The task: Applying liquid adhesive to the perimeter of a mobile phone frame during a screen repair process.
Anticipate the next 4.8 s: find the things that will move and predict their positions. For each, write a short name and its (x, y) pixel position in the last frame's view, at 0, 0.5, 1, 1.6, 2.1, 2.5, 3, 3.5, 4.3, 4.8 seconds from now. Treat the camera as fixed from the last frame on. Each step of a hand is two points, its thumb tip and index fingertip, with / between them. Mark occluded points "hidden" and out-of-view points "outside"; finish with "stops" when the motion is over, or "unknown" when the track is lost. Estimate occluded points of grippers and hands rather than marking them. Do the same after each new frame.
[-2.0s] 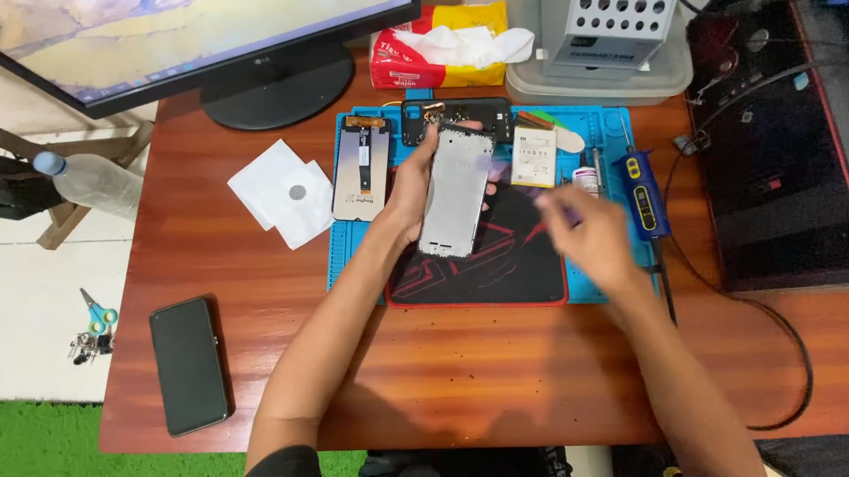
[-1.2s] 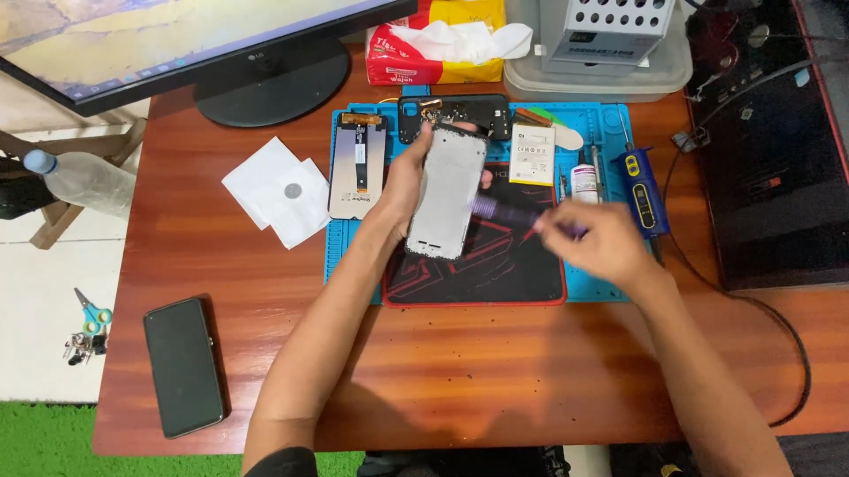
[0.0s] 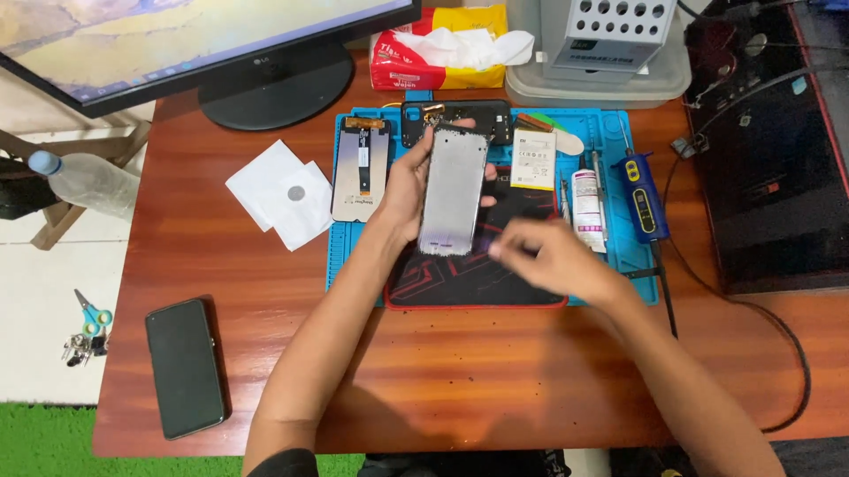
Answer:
silver phone frame: (452, 189) (438, 177) (428, 172) (433, 175) (436, 171) (439, 175) (438, 197) (462, 208) (429, 193) (441, 210)
purple toothbrush: (488, 249) (503, 252) (515, 249) (532, 235) (526, 269) (524, 253) (556, 226) (568, 222) stops
white and purple glue tube: (588, 207) (588, 207) (588, 207) (588, 207) (588, 207) (588, 207) (588, 207) (588, 207) (576, 213) (593, 183)
left hand: (436, 125)/(477, 121) (404, 115)/(448, 105) (381, 119)/(422, 98) (385, 113)/(436, 103) (388, 108)/(440, 93) (398, 105)/(450, 95) (444, 127)/(448, 124) (480, 163)/(477, 158) (428, 120)/(454, 137) (465, 146)/(503, 174)
right hand: (498, 253)/(496, 256) (518, 266)/(518, 266) (526, 261)/(529, 260) (546, 244)/(551, 239) (547, 278)/(555, 268) (538, 263)/(546, 252) (570, 256)/(559, 240) (584, 250)/(571, 218) (568, 200)/(598, 198) (560, 182)/(564, 154)

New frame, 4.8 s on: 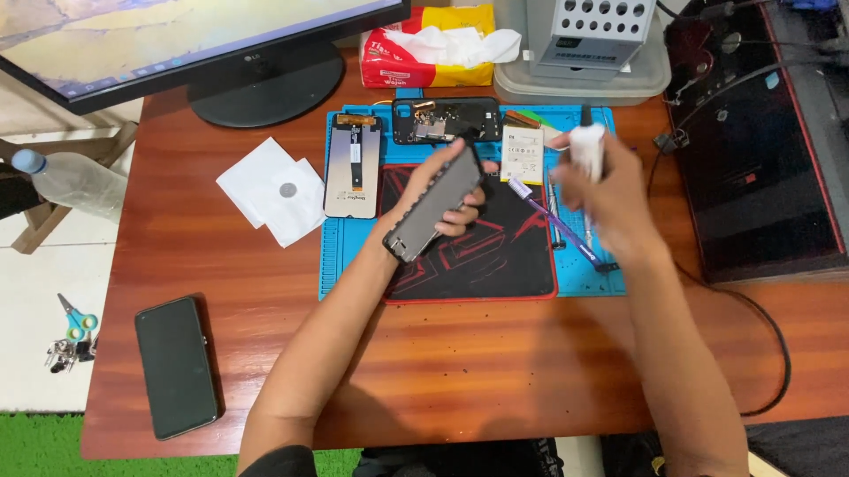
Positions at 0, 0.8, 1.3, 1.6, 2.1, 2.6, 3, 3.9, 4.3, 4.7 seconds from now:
silver phone frame: (435, 203) (463, 119) (442, 179) (449, 207) (455, 218) (463, 224) stops
white and purple glue tube: (586, 156) (537, 126) (510, 165) (527, 132) (506, 107) (536, 112) (521, 147) (479, 157) (483, 156) (511, 140)
left hand: (457, 141)/(495, 168) (383, 111)/(448, 99) (412, 121)/(431, 111) (453, 162)/(446, 139) (450, 164)/(443, 161) (439, 118)/(461, 116) (446, 123)/(444, 87) (463, 136)/(456, 120) (457, 124)/(450, 124) (409, 110)/(402, 155)
right hand: (550, 174)/(554, 147) (500, 129)/(505, 128) (482, 152)/(488, 154) (518, 111)/(505, 95) (479, 94)/(487, 75) (519, 120)/(511, 87) (499, 156)/(479, 131) (463, 181)/(458, 143) (471, 180)/(466, 146) (512, 167)/(495, 121)

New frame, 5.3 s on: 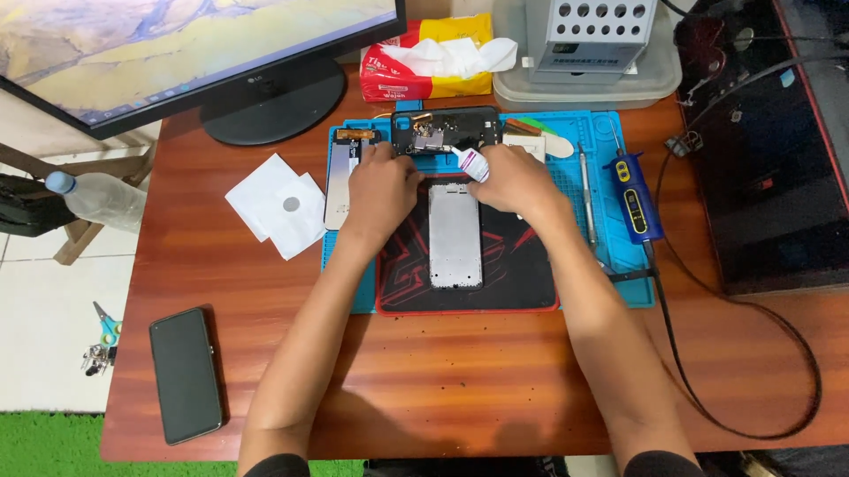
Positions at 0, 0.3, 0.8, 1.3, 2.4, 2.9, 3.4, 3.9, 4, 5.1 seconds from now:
silver phone frame: (455, 236) (456, 238) (455, 198) (454, 208) (444, 208) stops
white and purple glue tube: (478, 167) (470, 166) (519, 121) (518, 124) (492, 135) (481, 173) (477, 180) (478, 180) (478, 180) (499, 155)
left hand: (418, 176)/(410, 176) (431, 201)/(427, 192) (431, 140)/(446, 136) (420, 150)/(468, 143) (419, 150)/(468, 155) (416, 152)/(462, 150) (416, 152)/(455, 170) (418, 152)/(453, 172) (417, 151)/(453, 171) (427, 150)/(476, 165)
right hand: (474, 187)/(483, 178) (470, 186)/(480, 184) (502, 137)/(517, 148) (520, 121)/(533, 89) (526, 89)/(487, 133) (480, 166)/(481, 152) (480, 176)/(474, 164) (482, 173)/(476, 162) (481, 173)/(476, 162) (511, 133)/(495, 134)

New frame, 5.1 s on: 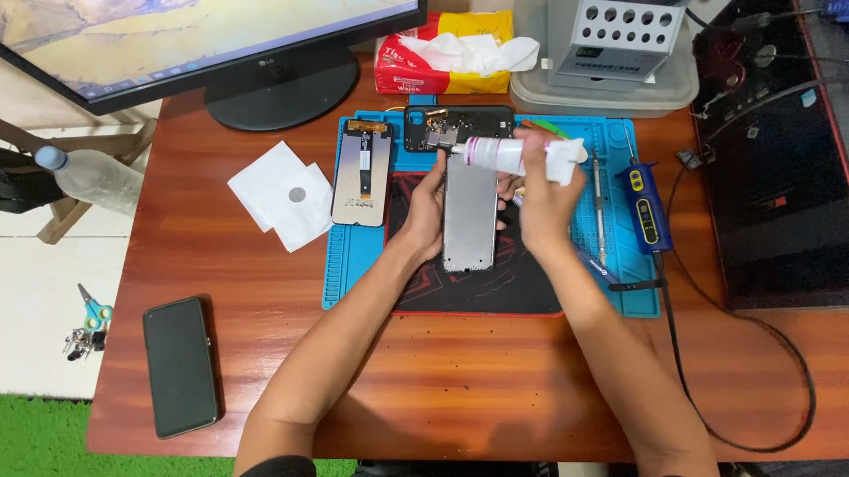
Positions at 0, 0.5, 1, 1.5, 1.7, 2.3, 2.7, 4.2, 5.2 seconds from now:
right hand: (536, 137)/(517, 136) (512, 141)/(505, 135) (510, 145)/(503, 138) (509, 145)/(500, 140) (506, 145)/(500, 140) (507, 148)/(499, 142) stops

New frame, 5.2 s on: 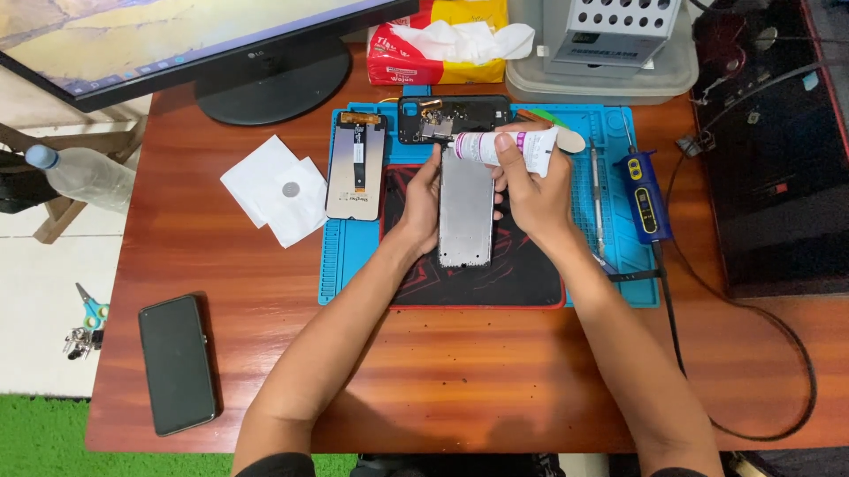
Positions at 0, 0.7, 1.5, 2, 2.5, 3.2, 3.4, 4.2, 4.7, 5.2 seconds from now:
right hand: (502, 138)/(496, 137) (512, 134)/(504, 129) (505, 138)/(498, 131) (509, 136)/(503, 129) (510, 136)/(504, 130) (510, 136)/(501, 131) (513, 134)/(505, 131) (520, 131)/(512, 131) stops

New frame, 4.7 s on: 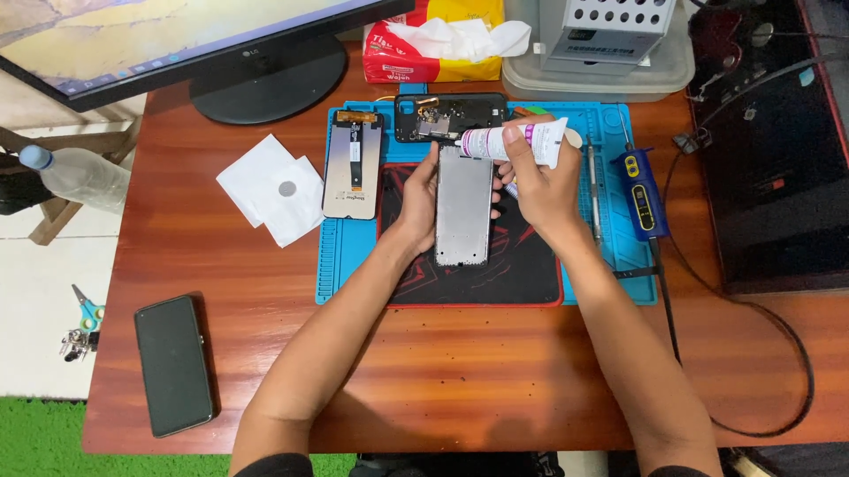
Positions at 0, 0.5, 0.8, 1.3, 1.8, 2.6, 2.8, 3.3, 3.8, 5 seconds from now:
white and purple glue tube: (512, 143) (516, 142) (517, 142) (516, 142) (523, 141) (523, 141) (520, 141) (523, 140) stops
right hand: (511, 130)/(504, 130) (517, 128)/(509, 128) (519, 126)/(509, 128) (518, 129)/(509, 129) (525, 126)/(514, 127) (527, 126)/(517, 127) (523, 128)/(514, 129) (526, 127)/(517, 128) (530, 128)/(521, 128) (532, 128)/(524, 130)

